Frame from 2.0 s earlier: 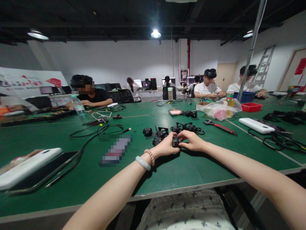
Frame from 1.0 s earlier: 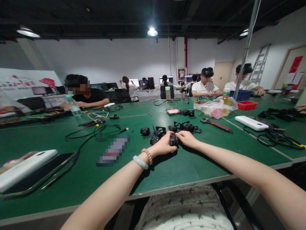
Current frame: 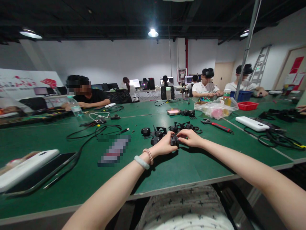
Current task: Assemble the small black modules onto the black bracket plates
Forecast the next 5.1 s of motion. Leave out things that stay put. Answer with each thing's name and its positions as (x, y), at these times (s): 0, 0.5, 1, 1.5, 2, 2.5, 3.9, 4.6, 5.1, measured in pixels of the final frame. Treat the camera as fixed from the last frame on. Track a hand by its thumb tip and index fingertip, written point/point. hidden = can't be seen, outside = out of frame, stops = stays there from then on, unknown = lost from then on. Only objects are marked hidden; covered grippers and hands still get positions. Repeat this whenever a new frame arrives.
right hand: (180, 140)/(177, 138) (180, 142)/(176, 138) (181, 145)/(177, 139) (179, 141)/(177, 140) (181, 141)/(177, 136) (182, 146)/(177, 139) (178, 140)/(175, 139) (179, 148)/(175, 138) (178, 144)/(175, 140)

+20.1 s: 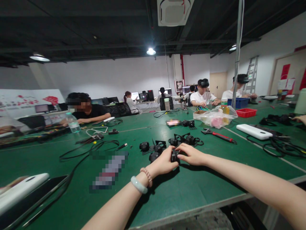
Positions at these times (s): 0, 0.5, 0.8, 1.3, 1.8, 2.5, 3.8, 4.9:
right hand: (179, 158)/(176, 153) (181, 163)/(176, 152) (181, 162)/(177, 154) (180, 159)/(177, 155) (179, 156)/(176, 155) (179, 152)/(179, 157) (187, 147)/(183, 147) (183, 163)/(177, 154)

